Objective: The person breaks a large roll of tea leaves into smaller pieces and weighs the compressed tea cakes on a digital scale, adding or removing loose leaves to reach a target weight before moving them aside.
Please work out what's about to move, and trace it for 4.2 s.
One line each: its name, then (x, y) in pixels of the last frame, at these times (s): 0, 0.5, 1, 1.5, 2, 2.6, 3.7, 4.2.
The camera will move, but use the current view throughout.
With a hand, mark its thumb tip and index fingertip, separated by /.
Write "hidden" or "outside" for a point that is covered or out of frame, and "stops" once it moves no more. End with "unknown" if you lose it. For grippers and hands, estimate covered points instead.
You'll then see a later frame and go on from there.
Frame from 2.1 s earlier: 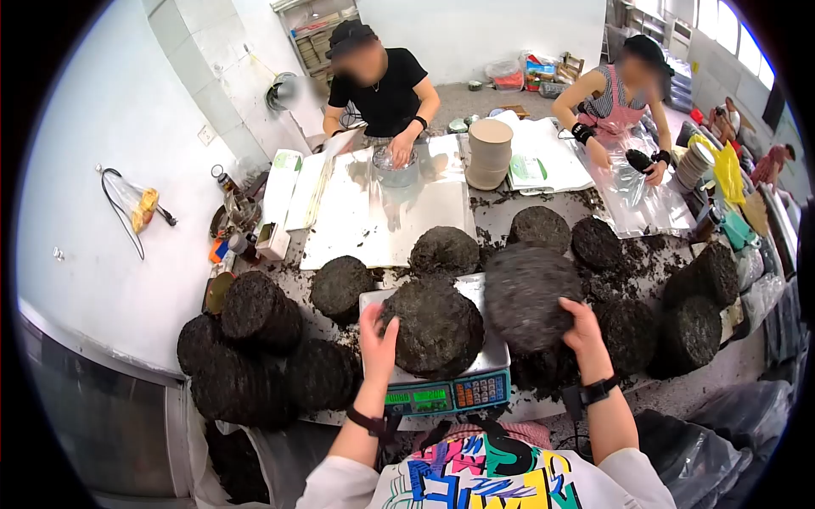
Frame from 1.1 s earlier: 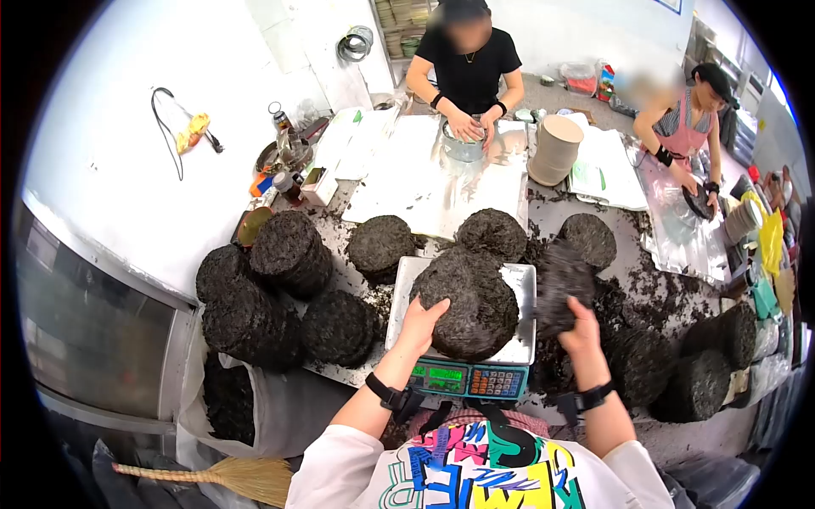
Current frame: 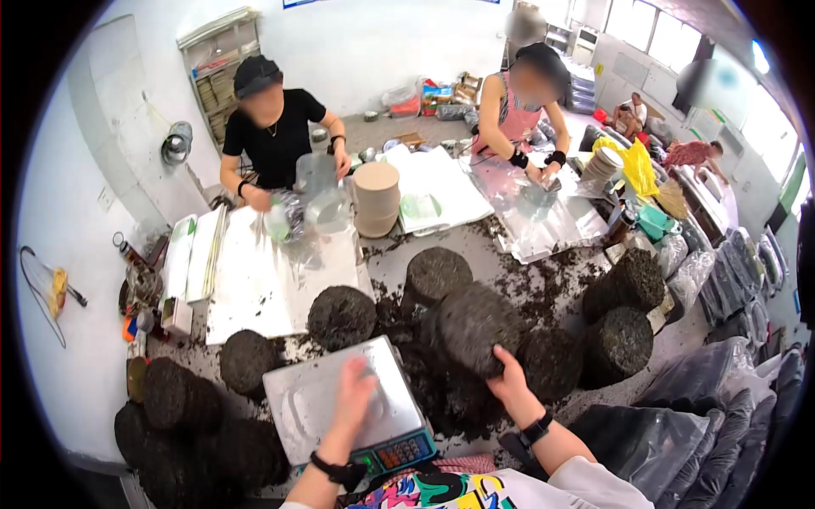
round dark tea cake: (478, 328) (498, 247) stops
round dark tea cake: (251, 452) (251, 452) (241, 449) (278, 418) (333, 400) (351, 403) (354, 398) (383, 391)
left hand: (368, 381)/(353, 358) (234, 468)/(224, 478) (238, 463)/(231, 468) (260, 445)/(246, 437) (316, 428)/(283, 414) (310, 442)/(305, 433) (253, 455)/(255, 445) (348, 396)/(328, 379)
right hand: (496, 345)/(490, 338) (474, 277)/(474, 276) (564, 367)/(579, 363) (557, 381)/(575, 387) (576, 373)/(583, 373) (395, 442)/(387, 429) (452, 417)/(454, 399) (426, 428)/(434, 400)

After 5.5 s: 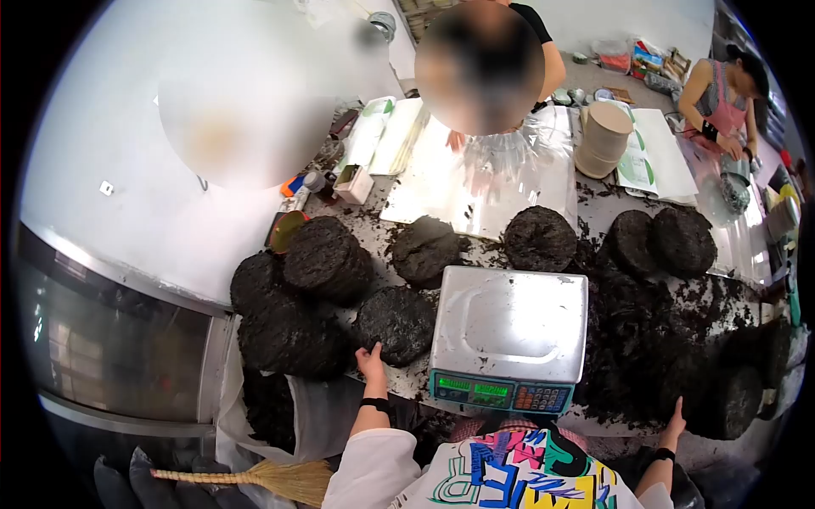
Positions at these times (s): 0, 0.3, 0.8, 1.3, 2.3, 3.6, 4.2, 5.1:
round dark tea cake: (395, 326) (397, 318) (531, 330) (531, 330) (551, 332) (682, 243) stops
round dark tea cake: (320, 253) (320, 253) (320, 253) (320, 253) (320, 253) (334, 261) (325, 238) (530, 325)
left hand: (374, 343)/(367, 345) (370, 338)/(370, 333) (429, 340)/(435, 337) (393, 358)/(397, 351) (517, 322)/(499, 294) (321, 253)/(299, 240) (299, 254)/(299, 251) (394, 349)/(397, 341)
right hand: (684, 397)/(691, 408) (694, 397)/(701, 398) (590, 397)/(604, 375) (620, 360)/(623, 344) (594, 314)/(593, 310) (682, 390)/(682, 401) (682, 390)/(679, 392) (572, 423)/(570, 421)

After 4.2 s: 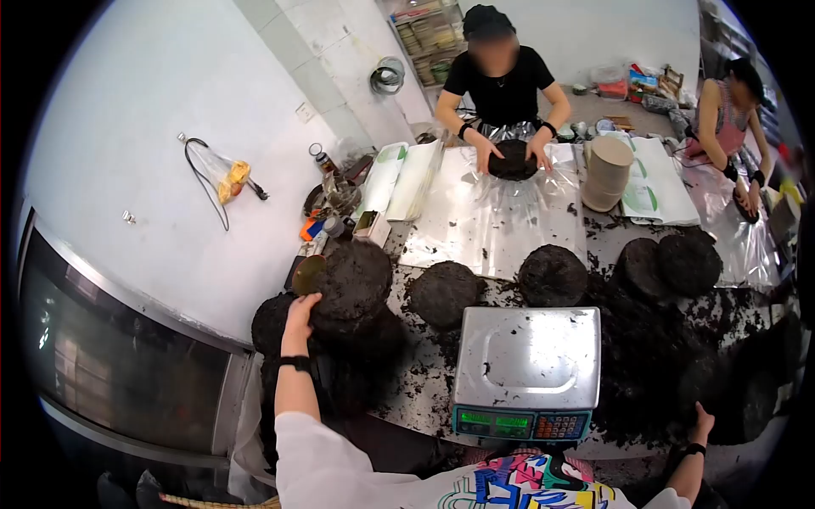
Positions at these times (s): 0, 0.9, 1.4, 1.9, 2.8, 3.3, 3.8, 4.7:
round dark tea cake: (350, 282) (546, 357) (533, 362) (538, 358) (638, 321) (687, 262) stops
large roll of tea leaves: (339, 379) (339, 379) (339, 379) (339, 379) (339, 379) (339, 379) (315, 378) (406, 369)
left hand: (325, 297)/(324, 294) (419, 386)/(420, 378) (509, 370)/(485, 357) (513, 359)/(492, 347) (619, 317)/(601, 297) (431, 341)/(421, 328) (265, 359)/(243, 356) (396, 378)/(381, 366)
right hand: (697, 403)/(696, 407) (591, 448)/(589, 446) (578, 364)/(579, 349) (632, 375)/(629, 359) (663, 335)/(662, 330) (696, 294)/(698, 294) (707, 321)/(707, 307) (715, 388)/(717, 382)

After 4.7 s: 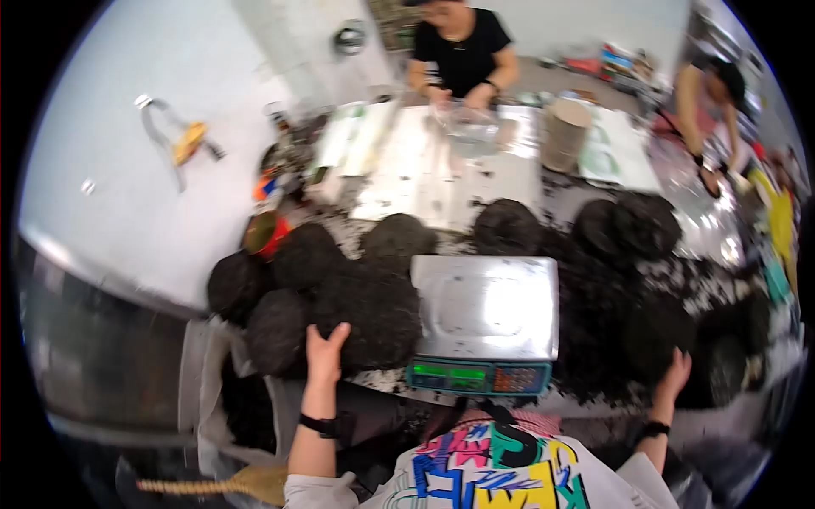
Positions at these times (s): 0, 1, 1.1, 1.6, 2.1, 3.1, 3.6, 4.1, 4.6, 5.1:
large roll of tea leaves: (357, 318) (307, 345) stops
round dark tea slab: hidden (270, 330) (275, 315) (499, 310) hidden hidden hidden hidden hidden hidden
thin round tea slab: (660, 337) (606, 302) (607, 308) (602, 315) (504, 308) (508, 309) (516, 290) (457, 284) (571, 265) (581, 309)
left hand: (346, 325)/(330, 314) (243, 330)/(229, 324) (241, 314)/(237, 306) (524, 359)/(517, 339) (376, 349)/(376, 345) (471, 311)/(451, 298) (465, 301)/(462, 284) (423, 288)/(416, 272) (488, 284)/(488, 266) (470, 287)/(463, 262)
right hand: (679, 348)/(680, 343) (637, 326)/(641, 313) (635, 332)/(639, 319) (631, 343)/(636, 330) (541, 395)/(539, 381) (543, 316)/(549, 296) (564, 289)/(549, 285) (531, 281)/(515, 269) (598, 277)/(593, 260) (603, 323)/(599, 302)

